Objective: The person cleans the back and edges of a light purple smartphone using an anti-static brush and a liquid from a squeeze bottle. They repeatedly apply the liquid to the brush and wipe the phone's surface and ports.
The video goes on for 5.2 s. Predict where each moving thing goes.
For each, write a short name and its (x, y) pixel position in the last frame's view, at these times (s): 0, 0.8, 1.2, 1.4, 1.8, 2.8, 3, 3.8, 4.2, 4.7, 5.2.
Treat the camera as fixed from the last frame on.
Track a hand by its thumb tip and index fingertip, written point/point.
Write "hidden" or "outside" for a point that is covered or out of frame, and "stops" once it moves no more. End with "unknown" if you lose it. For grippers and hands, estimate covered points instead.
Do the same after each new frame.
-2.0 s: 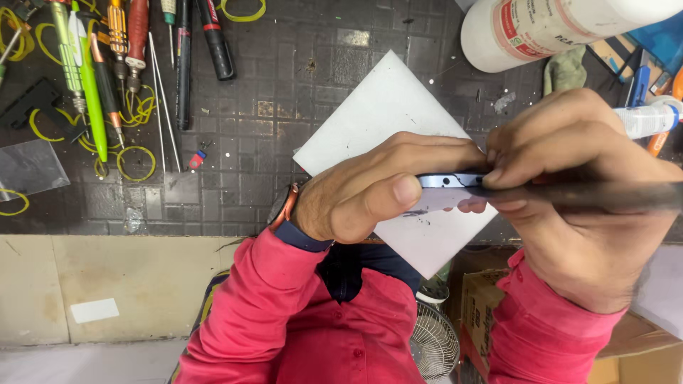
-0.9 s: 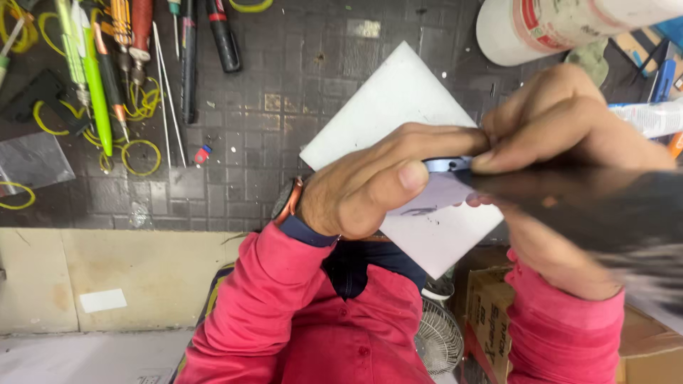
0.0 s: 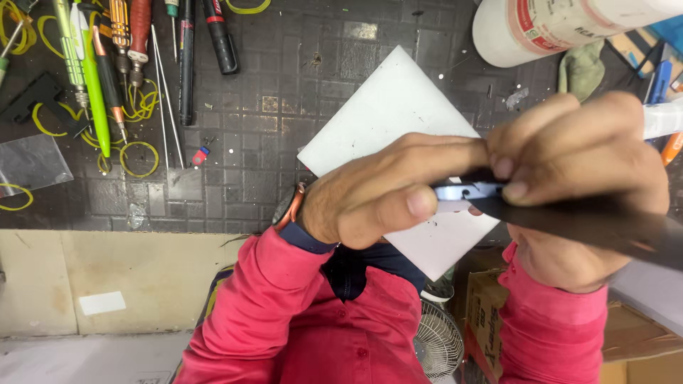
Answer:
light purple smartphone: (461, 194) (455, 246) (462, 254) (457, 245) (458, 234) (388, 174) (392, 176) (386, 163) (384, 162) (386, 163) (380, 171)
black and orange ESD Pro plastic sheet: (592, 226) (610, 319) (601, 319) (597, 305) (594, 303) (565, 163) (561, 159) (547, 169) stops
left hand: (420, 197)/(481, 177) (410, 276)/(473, 227) (421, 289)/(473, 235) (423, 270)/(464, 231) (430, 251)/(469, 215) (468, 122)/(436, 189) (493, 125)/(455, 139) (425, 204)/(460, 115) (424, 204)/(460, 121) (422, 206)/(459, 124) (409, 203)/(454, 128)
right hand: (513, 189)/(532, 185) (545, 286)/(579, 275) (558, 289)/(560, 283) (540, 271)/(548, 269) (523, 251)/(549, 254) (511, 195)/(551, 153) (475, 184)/(481, 173) (479, 175)/(494, 167) (474, 169)/(488, 168) (473, 170)/(483, 169) (468, 176)/(483, 174)

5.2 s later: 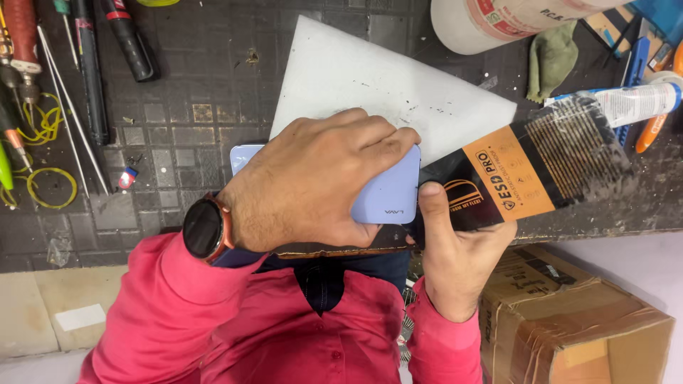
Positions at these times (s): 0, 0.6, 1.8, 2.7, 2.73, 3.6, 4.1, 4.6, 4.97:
black and orange ESD Pro plastic sheet: (510, 173) (505, 164) (483, 178) (498, 146) (498, 142) (508, 168) (490, 166) (480, 163) (483, 166)
white bottle with red label: (507, 15) (507, 15) (507, 15) (507, 15) (507, 15) outside (631, 155) (598, 175) (596, 170)
left hand: (366, 217)/(409, 131) (362, 222)/(402, 137) (368, 224)/(401, 144) (377, 228)/(401, 123) (376, 225)/(396, 126) (372, 237)/(403, 151) (367, 242)/(401, 150) (370, 241)/(399, 158) (371, 240)/(396, 158)
right hand: (429, 182)/(447, 178) (426, 173)/(449, 160) (423, 173)/(473, 154) (442, 176)/(439, 183) (458, 176)/(448, 187) outside (603, 171)/(605, 128) (584, 197)/(558, 162) (615, 190)/(571, 154)

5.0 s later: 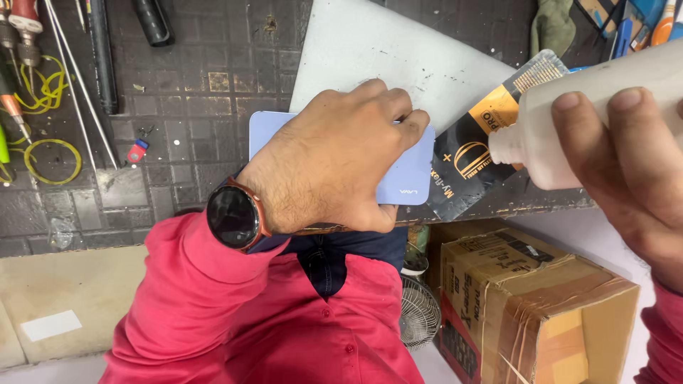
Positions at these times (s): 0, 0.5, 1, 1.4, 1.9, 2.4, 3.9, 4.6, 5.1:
black and orange ESD Pro plastic sheet: (493, 128) (493, 124) (506, 131) (502, 130) (499, 131) (502, 132) (504, 144) (508, 120) (496, 94)
white bottle with red label: (603, 119) (599, 124) (628, 57) (611, 84) (601, 174) (619, 143) (602, 146) stops
left hand: (384, 207)/(408, 125) (385, 208)/(407, 124) (385, 208)/(406, 126) (394, 211)/(397, 133) (392, 208)/(395, 131) (391, 213)/(406, 127) (381, 200)/(408, 129) (380, 207)/(421, 121) (375, 208)/(417, 119)
right hand: (611, 146)/(574, 112) (593, 141)/(586, 102) (649, 114)/(645, 81) (653, 119)/(634, 93) (628, 172)/(636, 155) (650, 142)/(659, 136) (447, 159)/(448, 159) (447, 146)/(448, 152) (445, 133)/(445, 147)

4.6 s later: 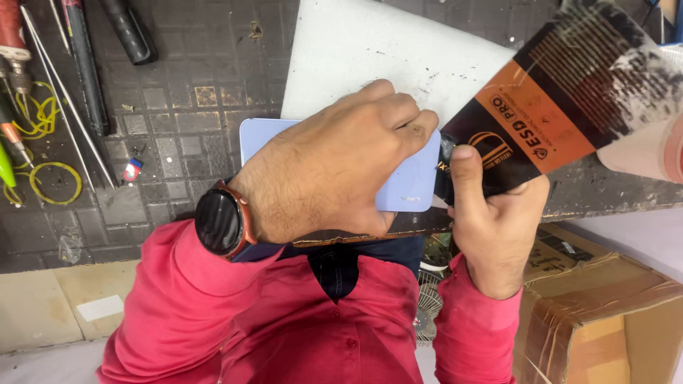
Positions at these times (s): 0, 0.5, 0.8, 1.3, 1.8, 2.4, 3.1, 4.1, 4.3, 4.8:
light purple smartphone: (339, 165) (337, 167) (338, 166) (340, 167) (330, 171) (335, 169) (336, 168) (336, 172) (354, 185) (394, 140)
black and orange ESD Pro plastic sheet: (531, 117) (517, 87) (521, 84) (525, 94) (499, 92) (502, 79) (548, 93) (537, 52) (540, 60) (624, 125)
white foam pad: (395, 77) (395, 77) (395, 77) (395, 77) (395, 77) (395, 77) (395, 77) (395, 77) (376, 95) (348, 103)
left hand: (385, 215)/(428, 122) (380, 215)/(424, 119) (379, 214)/(425, 115) (379, 211)/(415, 126) (380, 208)/(419, 37) (375, 209)/(422, 34) (371, 200)/(427, 41) (388, 213)/(452, 30) (404, 225)/(412, 16) outside
right hand: (460, 147)/(462, 153) (457, 132)/(459, 148) (463, 131)/(460, 148) (457, 135)/(458, 154) (447, 145)/(450, 148) (453, 125)/(451, 142) (477, 130)/(465, 139) (421, 151)/(446, 106) (429, 149)/(455, 115) (519, 165)/(530, 160)

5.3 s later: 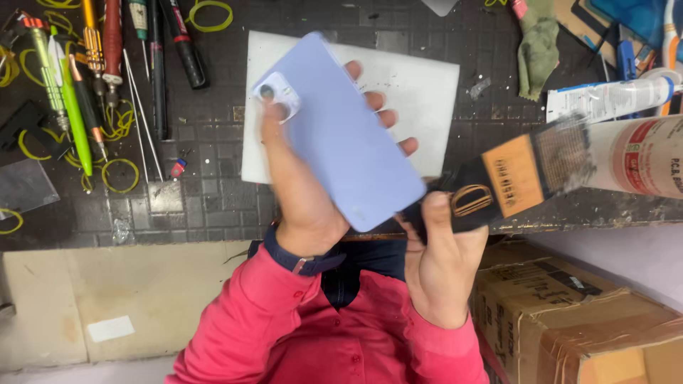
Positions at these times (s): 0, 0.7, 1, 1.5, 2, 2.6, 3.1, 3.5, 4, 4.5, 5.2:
light purple smartphone: (339, 133) (326, 133) (319, 135) (330, 134) (328, 132) (329, 133) (327, 131) (330, 134) (329, 139) (328, 145) (333, 138)
black and orange ESD Pro plastic sheet: (510, 177) (503, 173) (494, 155) (494, 157) (476, 154) (471, 154) (476, 156) (492, 163) (496, 158) (493, 163) (521, 175)
white bottle with red label: (640, 156) (640, 156) (640, 156) (619, 199) (582, 171) (574, 172) (579, 176) (612, 176) (644, 175) (631, 169) (631, 169)
left hand: (253, 105)/(355, 63) (233, 113)/(352, 87) (237, 115)/(338, 76) (251, 114)/(351, 83) (250, 114)/(350, 79) (252, 114)/(351, 81) (251, 114)/(350, 79) (250, 117)/(351, 80) (251, 116)/(347, 84) (251, 119)/(347, 92) (250, 118)/(352, 94)
right hand: (436, 191)/(440, 177) (440, 198)/(441, 192) (619, 202)/outside (574, 186)/(649, 174) (574, 190)/(564, 180) (563, 195)/(587, 147) (591, 184)/(578, 137) unknown

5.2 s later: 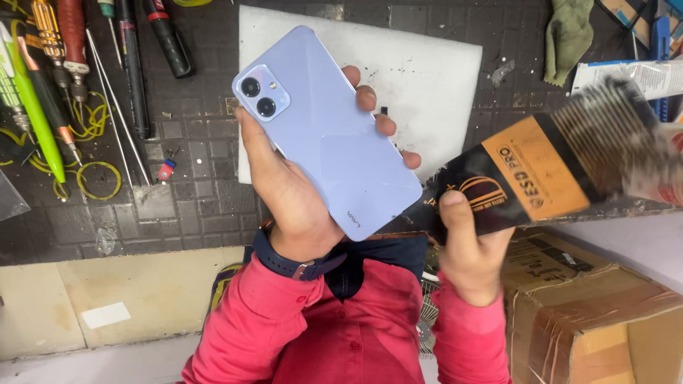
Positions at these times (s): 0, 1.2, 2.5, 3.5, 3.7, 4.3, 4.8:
light purple smartphone: (328, 133) (321, 129) (324, 128) (336, 145) (334, 144) (328, 143) (326, 152)
black and orange ESD Pro plastic sheet: (531, 171) (533, 195) (535, 177) (531, 185) (534, 202) (521, 177) (496, 180)
white bottle with red label: (658, 165) (658, 165) (658, 165) (658, 165) (658, 165) (658, 165) (642, 168)
left hand: (232, 111)/(348, 82) (223, 110)/(346, 89) (225, 113)/(363, 105) (317, 105)/(307, 47) (323, 111)/(303, 49) (294, 120)/(347, 75) (283, 132)/(336, 74)
right hand: (456, 198)/(453, 195) (440, 193)/(441, 195) (438, 184)/(443, 181) (431, 206)/(431, 211) (429, 205)/(428, 221) (538, 261)/(486, 243) (652, 153)/outside

